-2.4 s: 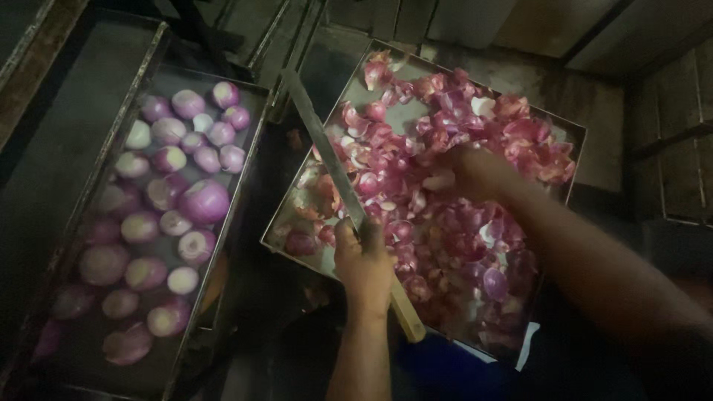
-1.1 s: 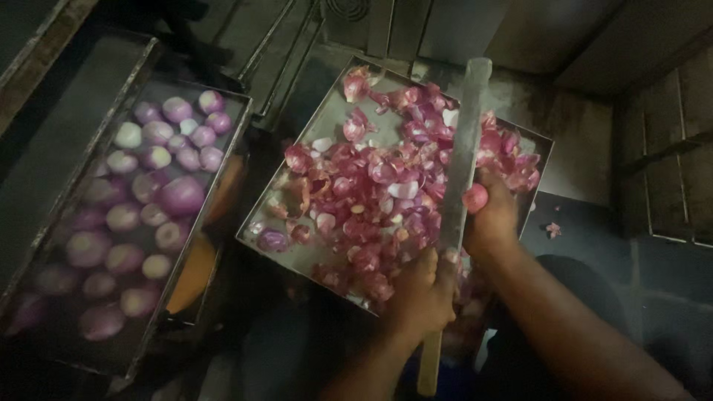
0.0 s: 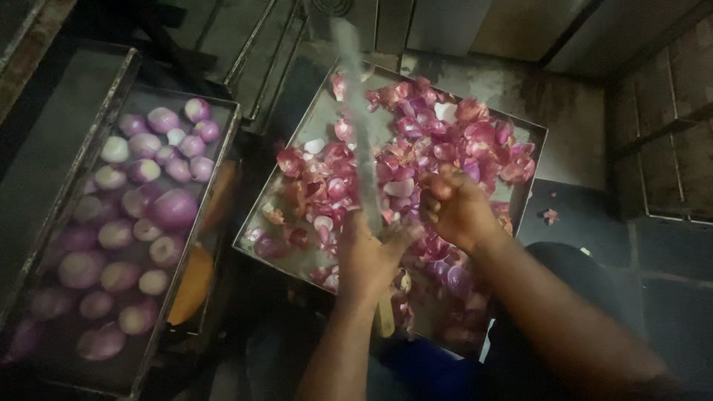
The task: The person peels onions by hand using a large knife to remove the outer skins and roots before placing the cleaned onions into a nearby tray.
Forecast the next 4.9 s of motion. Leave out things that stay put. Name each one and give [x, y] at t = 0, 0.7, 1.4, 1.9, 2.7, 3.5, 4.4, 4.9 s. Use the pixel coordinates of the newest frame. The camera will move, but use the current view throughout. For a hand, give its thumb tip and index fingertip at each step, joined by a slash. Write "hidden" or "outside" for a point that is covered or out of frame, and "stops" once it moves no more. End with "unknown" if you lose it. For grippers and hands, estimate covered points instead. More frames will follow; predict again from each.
long knife with wooden handle: [367, 180] [431, 197] [431, 199] [352, 163] [414, 196] [376, 171] [367, 165] [360, 169]
small onion: [439, 187] [453, 203] [440, 204] [409, 220] [428, 186] [417, 205] [417, 211] [415, 212]
left hand: [410, 227]/[383, 221] [432, 230]/[434, 246] [446, 240]/[430, 239] [401, 218]/[386, 213] [417, 238]/[413, 235] [405, 215]/[390, 213] [404, 220]/[380, 216] [393, 222]/[372, 212]
right hand: [448, 174]/[446, 180] [455, 174]/[441, 186] [457, 180]/[431, 187] [414, 237]/[394, 209] [427, 199]/[431, 170] [420, 221]/[419, 194] [419, 223]/[422, 196] [417, 223]/[413, 194]

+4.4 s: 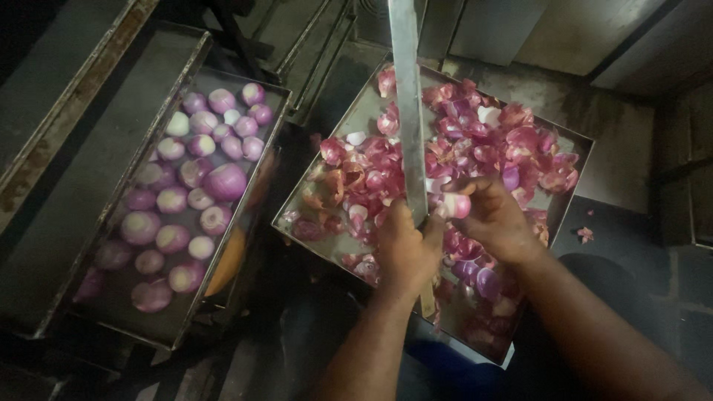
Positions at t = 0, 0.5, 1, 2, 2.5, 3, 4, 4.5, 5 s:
long knife with wooden handle: [413, 156] [404, 160] [395, 163] [386, 153] [388, 165] [436, 190] [376, 194] [415, 196] [432, 188]
small onion: [456, 206] [453, 207] [456, 204] [464, 198] [498, 184] [213, 248] [215, 238] stops
unpeeled red onion: hidden hidden hidden hidden hidden hidden [482, 209] [452, 212] [462, 218]
left hand: [444, 212]/[420, 207] [432, 214]/[412, 203] [432, 211]/[409, 197] [420, 203]/[402, 203] [412, 202]/[395, 196] [389, 203]/[372, 184] [389, 208]/[382, 205] [458, 217]/[427, 210] [441, 212]/[430, 208]
right hand: [456, 219]/[463, 192] [454, 219]/[453, 190] [461, 204]/[452, 188] [481, 185]/[459, 180] [495, 176]/[486, 166] [237, 242]/[193, 224] [492, 189]/[469, 188] [477, 201]/[451, 198] [483, 187]/[457, 210]

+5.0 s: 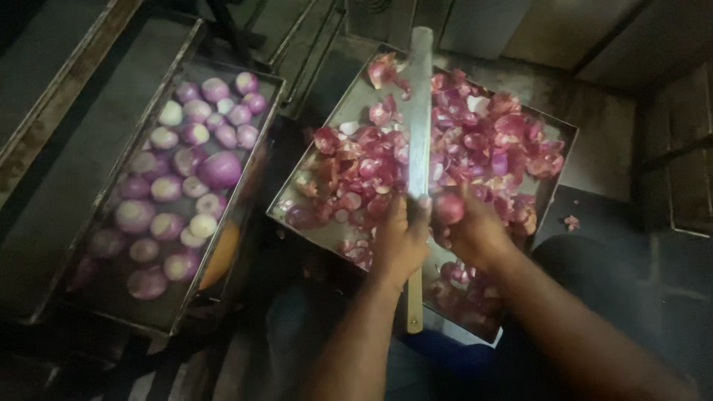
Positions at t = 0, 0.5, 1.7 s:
long knife with wooden handle: [419, 178] [454, 201] [414, 179]
unpeeled red onion: [448, 208] [477, 201] [461, 189]
left hand: [427, 201]/[417, 198] [455, 220]/[459, 234] [418, 202]/[409, 204]
right hand: [468, 177]/[444, 201] [490, 172]/[465, 182] [482, 173]/[460, 169]

